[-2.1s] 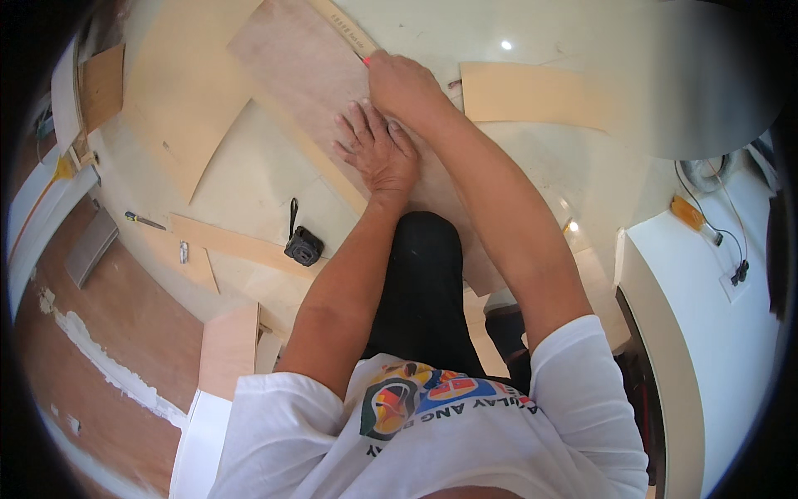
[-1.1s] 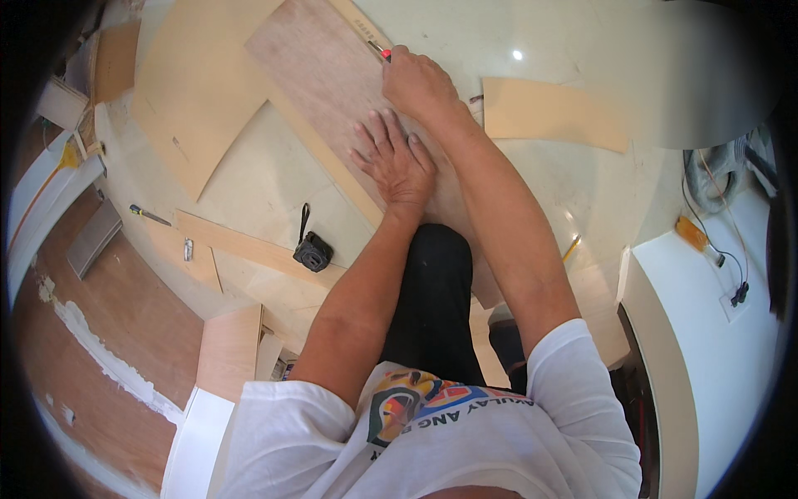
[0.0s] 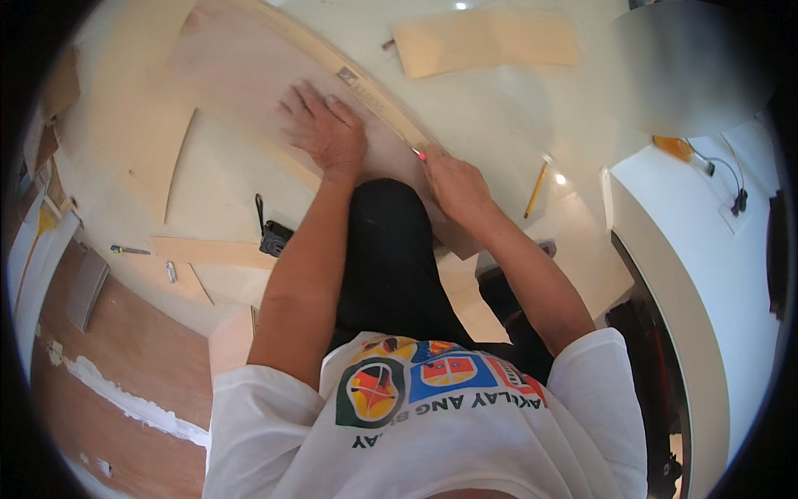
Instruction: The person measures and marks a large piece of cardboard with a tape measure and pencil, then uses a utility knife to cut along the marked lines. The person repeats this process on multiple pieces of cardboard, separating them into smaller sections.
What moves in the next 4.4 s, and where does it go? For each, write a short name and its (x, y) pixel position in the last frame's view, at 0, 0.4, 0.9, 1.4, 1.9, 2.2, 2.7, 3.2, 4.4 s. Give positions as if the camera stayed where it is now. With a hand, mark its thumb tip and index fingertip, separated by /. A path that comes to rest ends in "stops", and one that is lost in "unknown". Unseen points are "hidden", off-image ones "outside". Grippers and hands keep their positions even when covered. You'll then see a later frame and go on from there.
red and black utility knife: (424, 158) (480, 224) (438, 144) (295, 34) (316, 56) (398, 128) (478, 225) (487, 228) (453, 189)
right hand: (428, 167)/(436, 163) (484, 231)/(486, 226) (435, 159)/(442, 148) (303, 41)/(313, 39) (328, 68)/(334, 62) (404, 139)/(411, 134) (478, 228)/(484, 221) (487, 236)/(493, 231) (456, 194)/(460, 189)

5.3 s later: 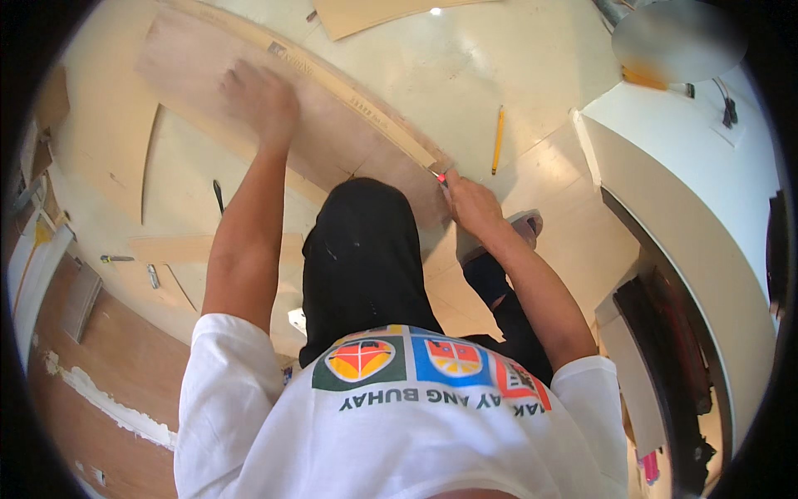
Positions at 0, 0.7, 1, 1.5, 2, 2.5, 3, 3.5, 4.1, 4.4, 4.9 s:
red and black utility knife: (444, 181) (447, 182) (435, 162) (372, 119) (436, 178) (448, 191) (330, 81) (391, 137) (454, 189) (349, 83) (370, 116)
left hand: (267, 68)/(240, 61) (339, 107)/(297, 102) stops
right hand: (446, 190)/(454, 181) (454, 190)/(453, 176) (435, 169)/(441, 162) (380, 130)/(388, 126) (445, 185)/(444, 179) (454, 201)/(459, 198) (337, 88)/(348, 88) (399, 147)/(403, 143) (454, 194)/(463, 193) (352, 94)/(364, 91) (376, 128)/(382, 123)

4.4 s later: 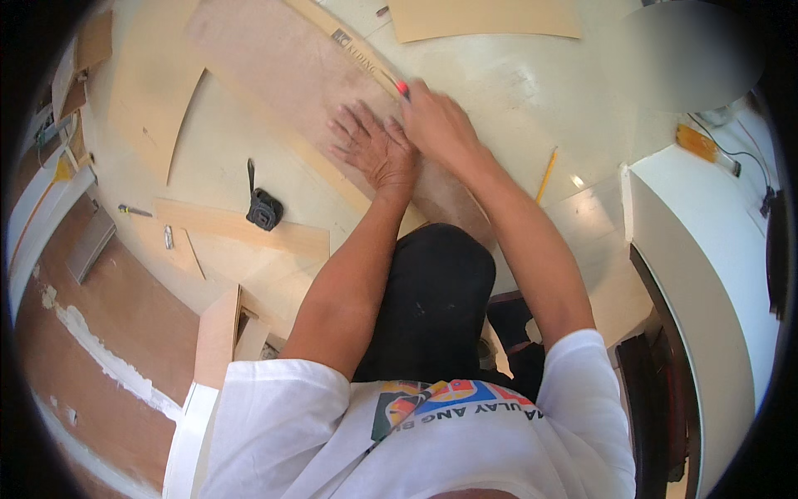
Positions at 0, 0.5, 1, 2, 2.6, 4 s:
red and black utility knife: (405, 91) (420, 130) (484, 219) (500, 194) (467, 108) (412, 113)
left hand: (391, 120)/(353, 104) (387, 121)/(347, 106) (385, 123)/(346, 109) (390, 121)/(353, 106) (303, 42)/(279, 31) (315, 53)/(288, 38)
right hand: (407, 103)/(418, 102) (425, 143)/(431, 139) (484, 233)/(492, 231) (483, 208)/(499, 206) (460, 112)/(469, 110) (404, 107)/(422, 109)

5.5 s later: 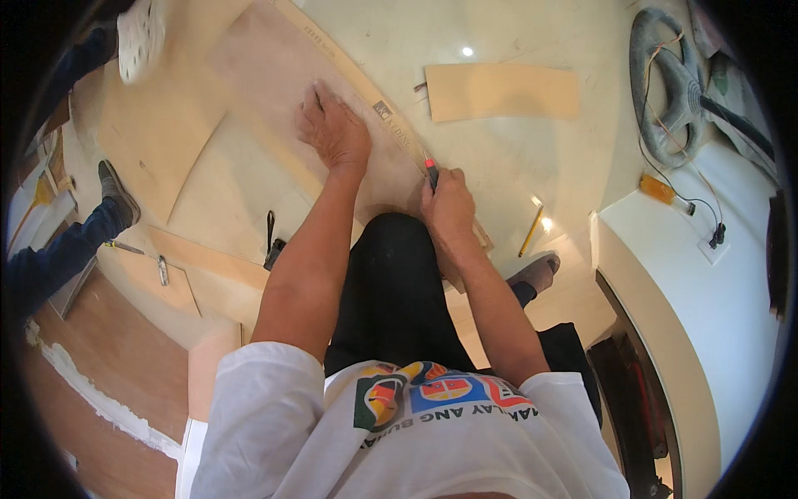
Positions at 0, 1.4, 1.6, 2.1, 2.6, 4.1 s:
red and black utility knife: (433, 173) (340, 67) (337, 65) (336, 66) (420, 128) (542, 211)
notched plywood board: (349, 143) (349, 143) (349, 143) (349, 143) (349, 143) (342, 120)
left hand: (340, 101)/(318, 84) (346, 107)/(319, 87) (346, 108)/(319, 88) (349, 108)/(322, 87) (345, 110)/(321, 89) (359, 211)/(335, 195)
right hand: (429, 182)/(440, 174) (341, 76)/(357, 76) (337, 74)/(352, 72) (336, 76)/(350, 72) (416, 138)/(430, 137) (437, 259)/(464, 223)

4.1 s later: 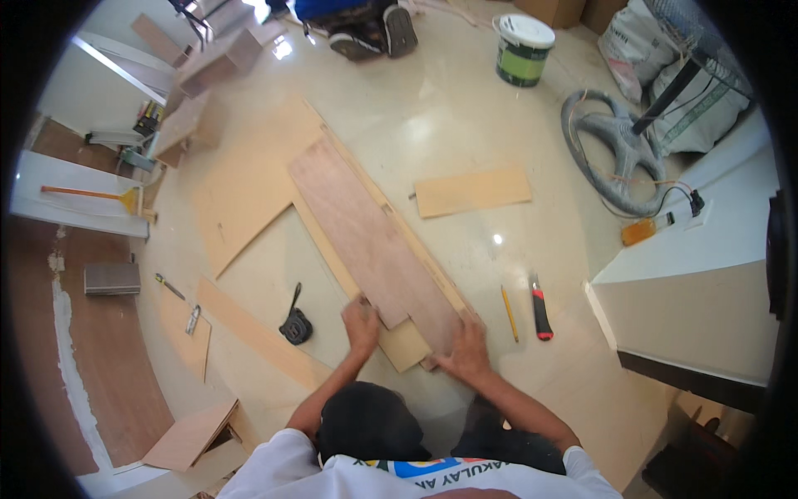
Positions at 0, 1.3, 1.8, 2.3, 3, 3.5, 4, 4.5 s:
notched plywood board: (370, 243) (528, 238) (523, 248) (522, 246) (524, 243) (527, 246) (533, 281) (360, 259)
large L-shaped tan sheet: (271, 181) (351, 208) (364, 259) (362, 252) (350, 257) (351, 262) (292, 236) (292, 236)
black tape measure: (295, 327) (295, 327) (295, 327) (295, 327) (295, 327) (295, 327) (303, 326) (330, 393)
left hand: (372, 306)/(355, 292) (317, 267)/(322, 257) (436, 396)/(444, 398) (390, 313)/(391, 310) (378, 311)/(379, 308) (378, 326)/(374, 333) (316, 330)/(296, 314) (334, 364)/(320, 348)
right hand: (438, 354)/(459, 311) (551, 338)/(571, 307) (546, 335)/(570, 305) (547, 338)/(570, 302) (550, 339)/(572, 303) (551, 335)/(573, 304) (557, 348)/(572, 311) (446, 327)/(456, 288)

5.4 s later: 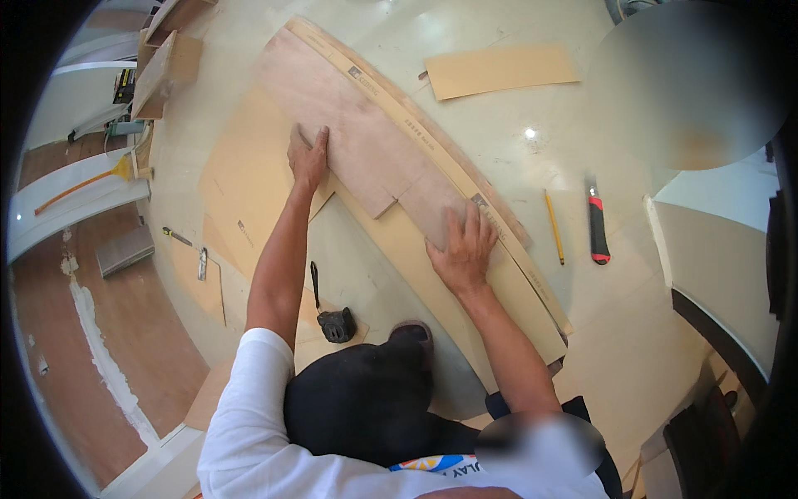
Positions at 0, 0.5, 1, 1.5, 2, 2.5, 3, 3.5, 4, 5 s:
red and black utility knife: (597, 223) (597, 223) (597, 223) (597, 223) (597, 223) (597, 223) (597, 223) (597, 223) (597, 223) (480, 109)
notched plywood board: (362, 143) (352, 158) (352, 156) (351, 159) (354, 159) (354, 160) (358, 161) (371, 169) (381, 175) (381, 175)
right hand: (432, 242)/(448, 211) (433, 245)/(450, 220) (432, 247)/(449, 222) (434, 249)/(449, 211) (435, 250)/(449, 210) (435, 250)/(449, 209) (435, 248)/(453, 209) (548, 305)/(554, 301) (640, 289)/(637, 296) (480, 98)/(482, 103)

